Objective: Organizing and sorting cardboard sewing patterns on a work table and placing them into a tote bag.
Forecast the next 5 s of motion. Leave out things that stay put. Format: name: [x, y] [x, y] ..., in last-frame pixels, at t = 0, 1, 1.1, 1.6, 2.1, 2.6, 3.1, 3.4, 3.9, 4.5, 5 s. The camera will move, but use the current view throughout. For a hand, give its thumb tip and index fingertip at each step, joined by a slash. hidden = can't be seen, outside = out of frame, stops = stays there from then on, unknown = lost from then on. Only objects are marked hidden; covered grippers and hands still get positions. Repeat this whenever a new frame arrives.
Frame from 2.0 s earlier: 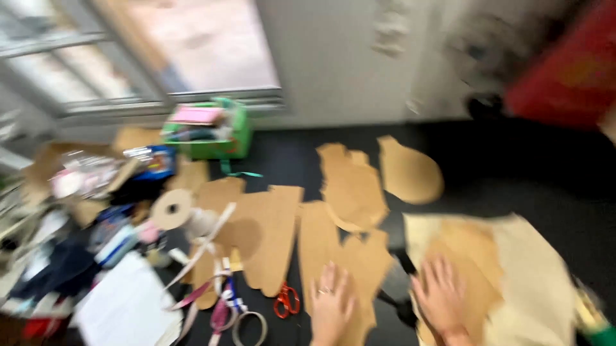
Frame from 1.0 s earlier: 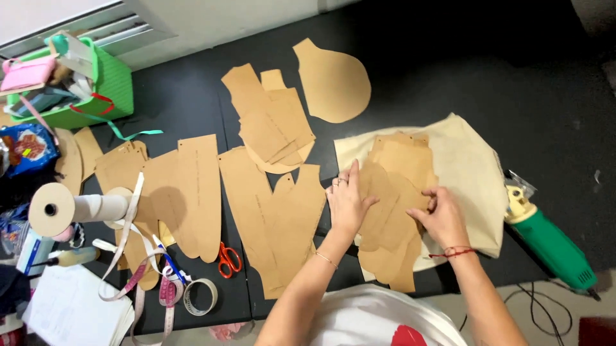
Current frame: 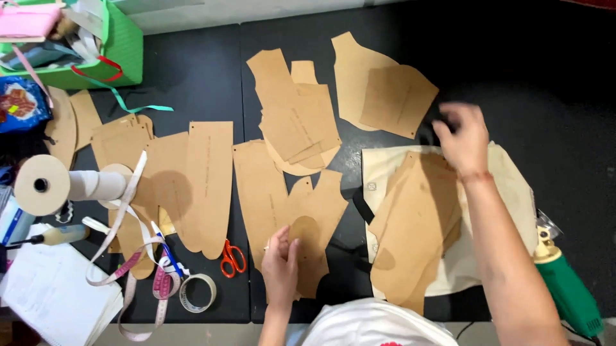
long tapered cardboard pattern: [414, 226] [453, 261] [476, 262] [522, 264] [423, 245] [253, 211] [185, 261] [199, 265] [176, 268] stops
tapered cardboard pattern with rounded end: hidden [387, 219] [388, 225] [369, 207] [362, 209] [247, 203] [187, 257] [201, 264] [175, 270] stops
long narrow cardboard bodice pattern: hidden hidden hidden hidden hidden [400, 227] [400, 227] [400, 227] [400, 227] [400, 227] [415, 228]
left hand: [296, 242]/[289, 227] [380, 267]/[381, 250] [390, 267]/[385, 240] [350, 241]/[346, 239] [338, 255]/[336, 243] [246, 242]/[229, 228] [181, 286]/[154, 278] [187, 285]/[158, 277] [162, 288]/[130, 293] [341, 276]/[348, 266] [388, 290]/[383, 245]
right hand: [440, 125]/[444, 111] [475, 249]/[483, 242] [486, 255]/[500, 245] [513, 256]/[530, 253] [441, 244]/[451, 231] [400, 249]/[406, 233] [331, 260]/[329, 245] [308, 261]/[307, 244] [348, 255]/[348, 243] [437, 244]/[448, 231] [425, 247]/[435, 235]

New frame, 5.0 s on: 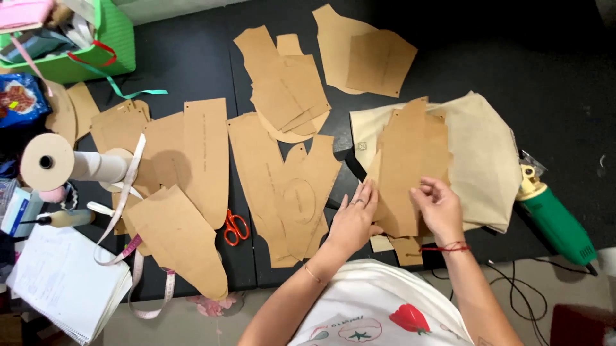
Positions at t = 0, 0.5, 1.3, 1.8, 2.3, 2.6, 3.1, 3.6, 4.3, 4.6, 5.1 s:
long narrow cardboard bodice pattern: [401, 168] [400, 194] [356, 170] [349, 98] [354, 84] [362, 85] [388, 72] [372, 56] [378, 53] [374, 48] [374, 48]
left hand: [383, 233]/[374, 193] [348, 194]/[365, 186] [345, 192]/[336, 175] [316, 180]/[313, 168] [316, 178]/[312, 166] [317, 177]/[317, 168] [321, 179]/[321, 172] [314, 175]/[313, 166] [309, 180]/[307, 169] [298, 183]/[298, 175] [287, 192]/[287, 179]
right hand: [414, 190]/[422, 179] [430, 177]/[424, 179] [372, 203]/[376, 186] [360, 128]/[368, 117] [367, 122]/[373, 111] [371, 122]/[378, 111] [387, 95]/[399, 87] [358, 95]/[378, 64] [360, 88]/[379, 65] [320, 101]/[323, 86] [291, 120]/[278, 107]

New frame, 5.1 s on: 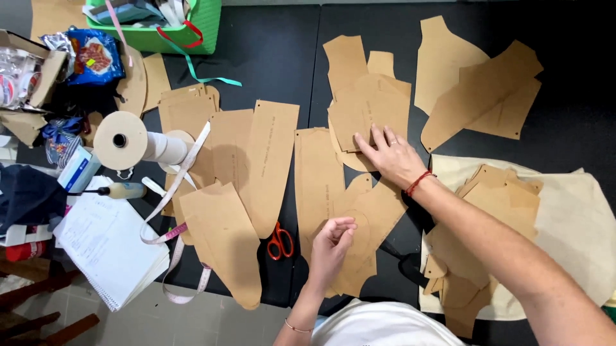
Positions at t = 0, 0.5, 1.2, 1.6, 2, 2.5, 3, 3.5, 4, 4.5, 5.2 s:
wide short-sleeve cardboard pattern: [505, 111] [505, 111] [505, 111] [505, 111] [505, 111] [505, 111] [505, 111] [516, 104] [547, 104] [585, 131] [571, 127]
small short-sleeve cardboard pattern: [366, 115] [392, 107] [370, 116] [371, 113] [371, 115] [368, 118] [364, 120] stops
wide short-sleeve cardboard pattern: [390, 108] [399, 100] [393, 105] [392, 104] [392, 105] [388, 111] [386, 113] [380, 116] stops
left hand: [352, 232]/[355, 218] [349, 155]/[335, 143] [357, 138]/[336, 115] [348, 143]/[339, 119] [354, 129]/[342, 119] [351, 132]/[339, 126] [349, 134]/[339, 130] stops
right hand: [368, 151]/[359, 134] [406, 129]/[404, 121] [390, 147]/[384, 141] [389, 143]/[386, 144] [389, 144]/[386, 145] [391, 144]/[386, 146] [392, 148]/[387, 147] [497, 120]/[538, 116] [547, 126]/[555, 123] [575, 173]/[580, 171] [555, 176]/[559, 168]

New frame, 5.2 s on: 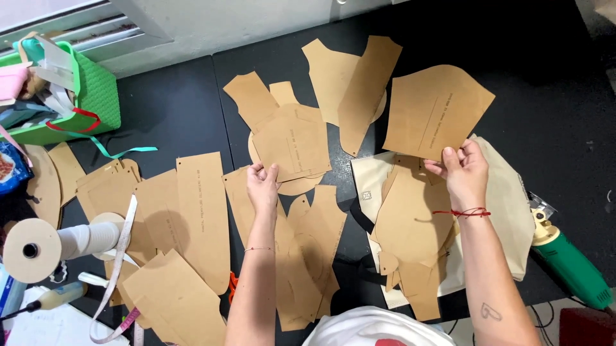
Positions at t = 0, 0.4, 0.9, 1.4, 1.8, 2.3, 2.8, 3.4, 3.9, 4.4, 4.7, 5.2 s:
wide short-sleeve cardboard pattern: [435, 112] [421, 119] [411, 130] [410, 131] [409, 129] [409, 129] [409, 130] [409, 129] [409, 129] [387, 109] [379, 115] [300, 138]
small short-sleeve cardboard pattern: [288, 147] [288, 148] [263, 160] [253, 188] [256, 188] [257, 187] [259, 187] [258, 187] [259, 187] [260, 187] [240, 190] [231, 194]
left hand: [272, 168]/[262, 166] [271, 168]/[264, 167] [246, 189]/[245, 186] [240, 217]/[238, 215] [242, 216]/[240, 213] [242, 216]/[241, 213] [243, 215]/[241, 212] [243, 216]/[242, 213] [244, 215]/[243, 212] [245, 214]/[242, 213] [233, 220]/[231, 219] [227, 224]/[226, 223]
right hand: [451, 151]/[452, 143] [437, 155]/[437, 149] [423, 162]/[431, 161] [423, 161]/[431, 162] [422, 161]/[430, 163] [422, 160]/[431, 164] [422, 160]/[430, 161] [422, 161]/[430, 162] [422, 160]/[431, 161] [412, 134]/[416, 126] [399, 146]/[403, 139] [322, 164]/[330, 153]

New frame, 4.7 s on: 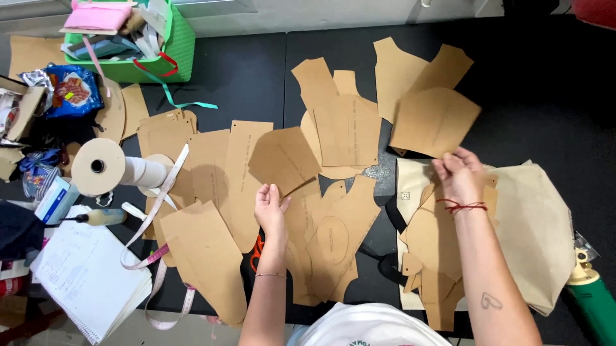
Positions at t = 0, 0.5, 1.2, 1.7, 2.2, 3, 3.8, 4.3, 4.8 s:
wide short-sleeve cardboard pattern: [434, 121] [352, 125] [347, 126] [421, 108] stops
small short-sleeve cardboard pattern: [284, 161] [275, 164] [277, 162] [279, 162] [461, 226] [557, 231] [524, 235] [514, 247] [521, 244]
rounded cardboard pocket pattern: [435, 231] [435, 231] [435, 231] [435, 231] [435, 231] [435, 231] [450, 216] [454, 235] [291, 216]
left hand: [272, 187]/[269, 187] [266, 190]/[263, 189] [267, 188]/[265, 187] [268, 188]/[266, 187] [407, 246]/[403, 231] [403, 264]/[404, 256] [422, 243]/[423, 232] [411, 269]/[418, 263] [270, 248]/[266, 235]
right hand: [447, 155]/[453, 149] [370, 153]/[379, 146] [369, 150]/[376, 144] [438, 136]/[455, 130] [462, 233]/[485, 239] [550, 254]/[567, 248] [538, 254]/[558, 240] [528, 269]/[544, 271] [527, 272]/[550, 261]

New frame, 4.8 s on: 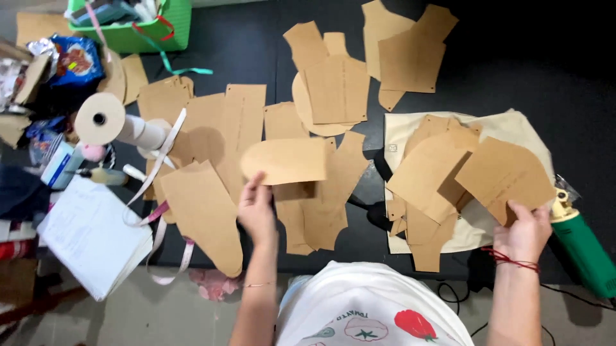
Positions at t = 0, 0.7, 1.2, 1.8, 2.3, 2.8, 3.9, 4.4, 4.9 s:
small short-sleeve cardboard pattern: [504, 179] [462, 190] [467, 183] [461, 179] [490, 180] [500, 182] [470, 183] [444, 172] [412, 166]
rounded cardboard pocket pattern: [285, 161] [230, 146] stops
stack of assorted cardboard patterns: [430, 189] [430, 189] [430, 189] [432, 188] [449, 192] [450, 191] [443, 187] [443, 180] [408, 179]
left hand: [265, 187]/[261, 175] [230, 180]/[213, 167] [215, 167]/[194, 156] [307, 193]/[310, 179] [332, 209]/[336, 199] [362, 208]/[371, 201] [397, 215]/[392, 181] [388, 197]/[384, 190] [401, 194]/[393, 185]
right hand: [510, 204]/[532, 191] [480, 199]/[484, 194] [486, 193]/[488, 191] [474, 192]/[480, 194] [502, 193]/[510, 187] [505, 198]/[515, 197] [478, 200]/[485, 198] [448, 187]/[463, 181] [414, 192]/[422, 178]

